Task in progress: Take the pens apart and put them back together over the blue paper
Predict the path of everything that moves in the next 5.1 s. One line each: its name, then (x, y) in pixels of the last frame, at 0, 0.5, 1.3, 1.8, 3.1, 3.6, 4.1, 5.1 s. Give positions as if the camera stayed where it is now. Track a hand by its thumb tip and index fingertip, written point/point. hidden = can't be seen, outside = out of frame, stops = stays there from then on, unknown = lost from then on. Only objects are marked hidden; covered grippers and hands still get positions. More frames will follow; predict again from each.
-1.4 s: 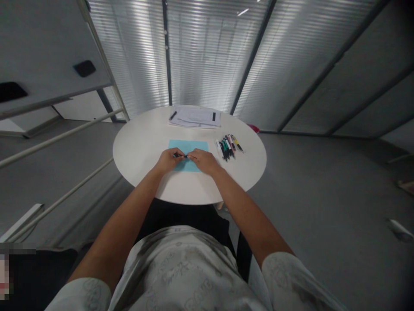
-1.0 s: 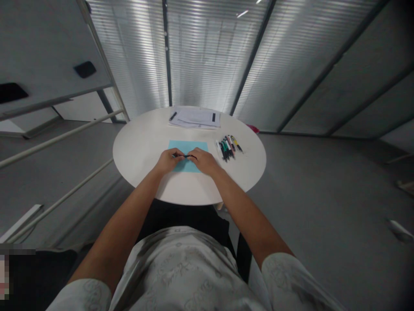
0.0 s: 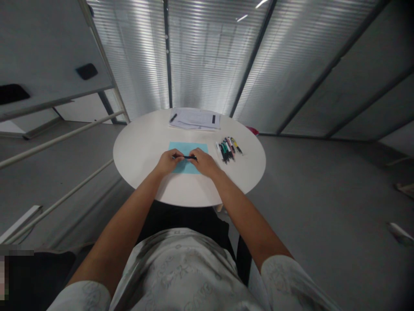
black pen: (186, 157) (185, 157) (186, 156) (186, 156) (192, 150) (194, 151) (204, 147) (210, 151)
right hand: (189, 159)/(188, 156) (190, 159)/(189, 158) (189, 158)/(189, 156) (190, 158)/(189, 157) (201, 149)/(205, 141) (210, 138)/(197, 146) (223, 137)/(209, 144) (228, 138)/(216, 146)

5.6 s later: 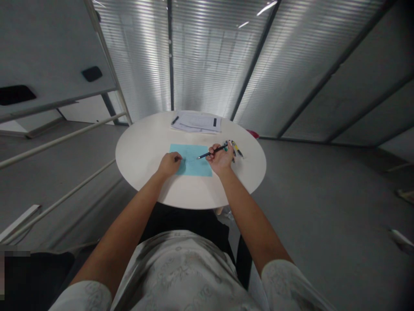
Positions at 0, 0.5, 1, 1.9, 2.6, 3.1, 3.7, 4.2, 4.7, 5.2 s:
right hand: (230, 140)/(217, 149) (217, 139)/(214, 149) (202, 147)/(204, 151) (201, 157)/(201, 162) (202, 157)/(202, 162) (203, 156)/(203, 161) (204, 153)/(203, 158) stops

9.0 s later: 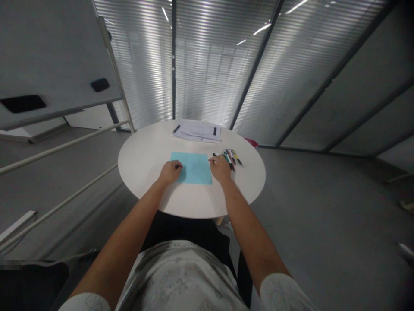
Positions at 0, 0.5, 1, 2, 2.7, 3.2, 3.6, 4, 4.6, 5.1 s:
right hand: (213, 162)/(209, 161) (207, 165)/(203, 164) (205, 166)/(201, 166) (207, 178)/(206, 169) (203, 188)/(207, 174) unknown

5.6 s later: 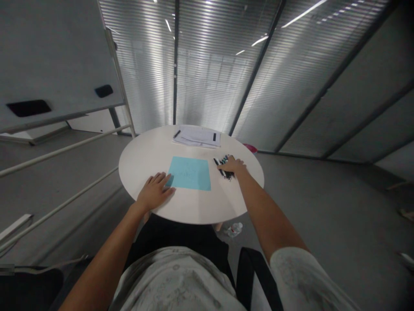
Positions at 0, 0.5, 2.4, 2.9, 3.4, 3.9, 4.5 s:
bunch of assorted pens: (228, 166) (228, 163) hidden (182, 163) (160, 156) (145, 152) (143, 156)

